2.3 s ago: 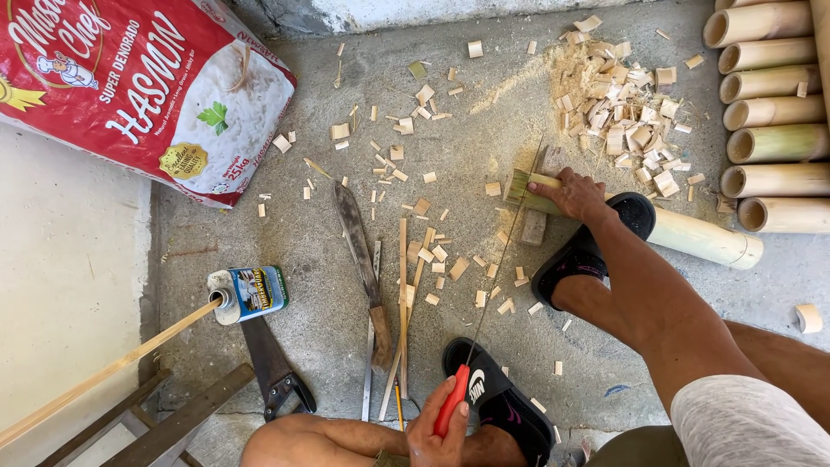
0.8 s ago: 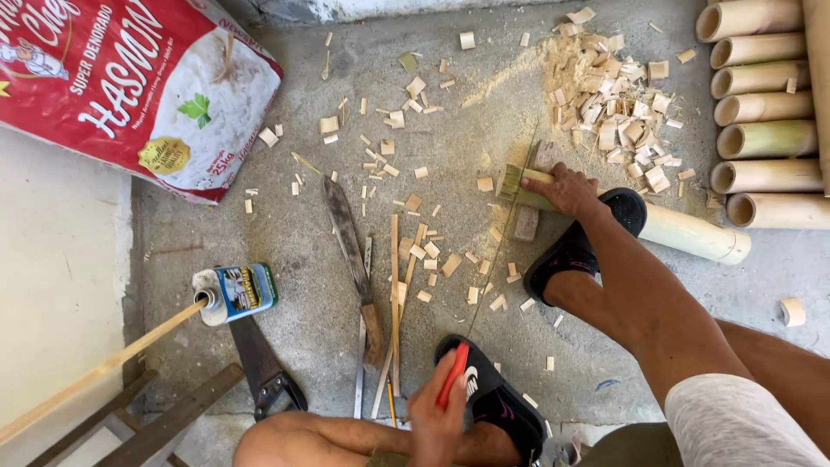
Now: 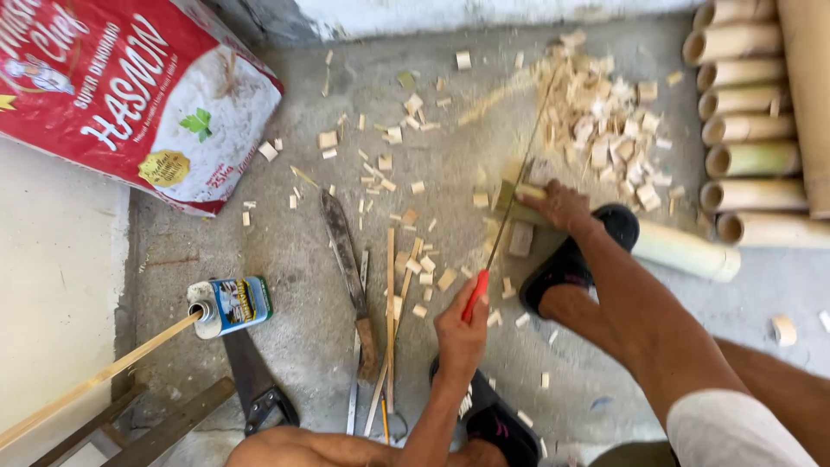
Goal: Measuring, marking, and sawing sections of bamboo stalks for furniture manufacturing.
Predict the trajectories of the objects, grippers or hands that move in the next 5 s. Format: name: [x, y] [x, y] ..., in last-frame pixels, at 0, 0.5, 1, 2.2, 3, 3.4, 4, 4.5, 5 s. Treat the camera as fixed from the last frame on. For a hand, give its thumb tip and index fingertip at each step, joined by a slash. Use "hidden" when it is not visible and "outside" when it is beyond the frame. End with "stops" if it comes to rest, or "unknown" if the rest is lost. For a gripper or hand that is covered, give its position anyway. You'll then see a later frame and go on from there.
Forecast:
hand saw with red handle: [507, 214] [504, 204] [507, 213] [476, 312] [473, 320] [471, 328] [473, 326] [485, 296] [477, 298]
left hand: [484, 295]/[475, 276] [487, 285]/[475, 266] [493, 299]/[477, 280] [458, 400]/[444, 373] [452, 412]/[441, 384] [451, 414]/[438, 389] [453, 426]/[443, 398] [471, 383]/[461, 356] [460, 386]/[451, 361]
right hand: [517, 199]/[536, 182] [538, 229]/[553, 195] stops

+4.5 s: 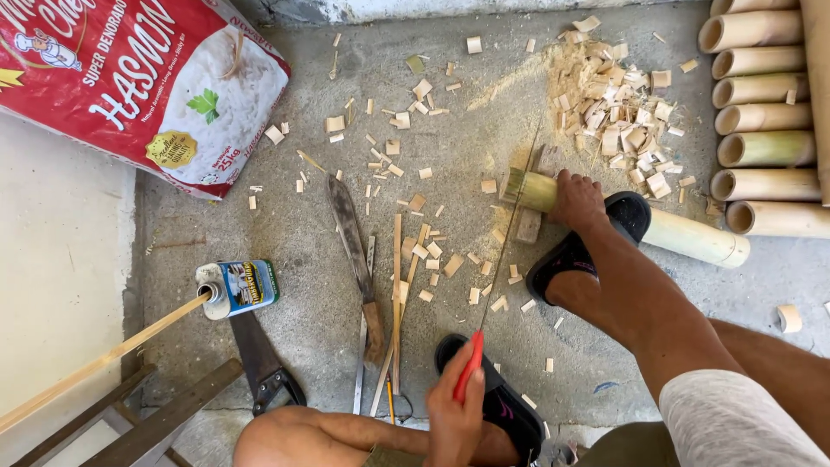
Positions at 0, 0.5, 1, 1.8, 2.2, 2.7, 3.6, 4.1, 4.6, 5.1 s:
hand saw with red handle: [493, 285] [485, 288] [487, 288] [507, 220] [511, 208] stops
left hand: [477, 371]/[467, 345] [465, 374]/[456, 349] [465, 379]/[458, 355] [483, 311]/[475, 290] [493, 301]/[479, 278] stops

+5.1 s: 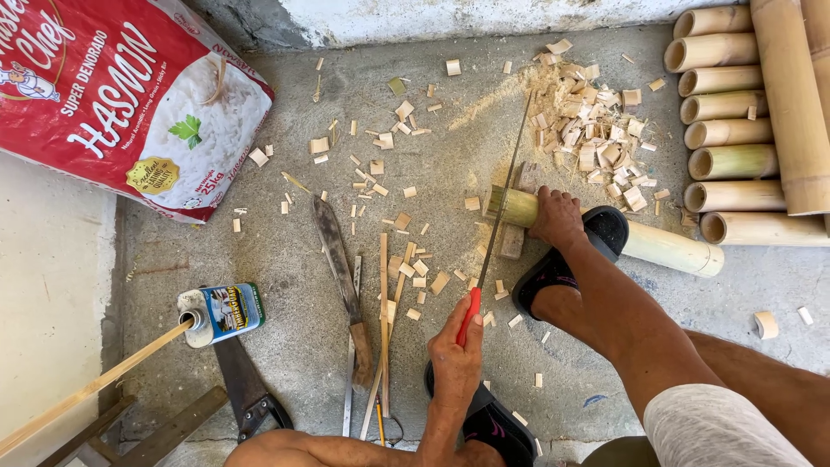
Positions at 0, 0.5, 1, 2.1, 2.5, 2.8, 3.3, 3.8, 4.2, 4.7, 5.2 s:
hand saw with red handle: [495, 228] [496, 229] [489, 256] [487, 242] [492, 224] [466, 314] [466, 310] [469, 313] [467, 315] [470, 315] [482, 254]
left hand: [479, 318]/[467, 299] [479, 322]/[467, 301] [472, 345]/[459, 323] [469, 329]/[461, 305] [469, 327]/[459, 307] [446, 406]/[435, 379] [446, 402]/[438, 375] [449, 402]/[439, 375] [445, 403]/[436, 378] [446, 403]/[436, 377] [466, 345]/[453, 323]

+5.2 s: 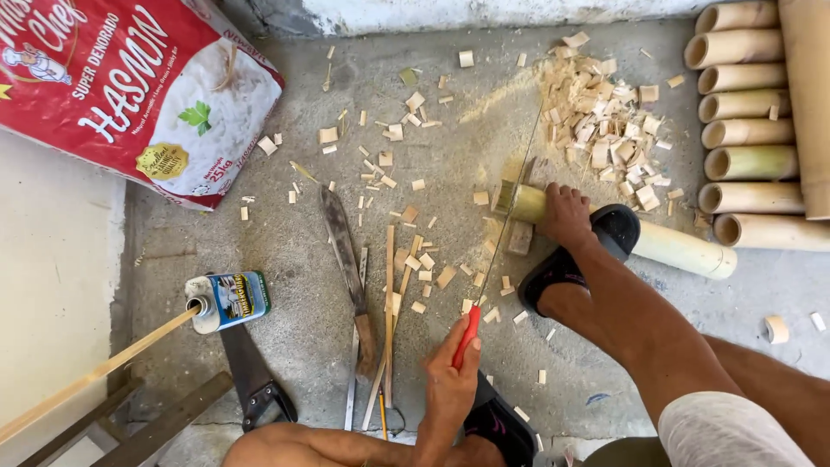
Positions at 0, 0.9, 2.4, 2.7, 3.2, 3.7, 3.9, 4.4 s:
hand saw with red handle: [494, 250] [499, 249] [486, 286] [481, 306] [477, 314] [502, 242] [499, 224] [494, 246]
left hand: [475, 340]/[462, 317] [481, 338]/[468, 315] [465, 365]/[458, 341] [455, 389]/[448, 363] [453, 401]/[444, 373] [483, 316]/[474, 297] [477, 307]/[469, 288] [474, 331]/[467, 309]

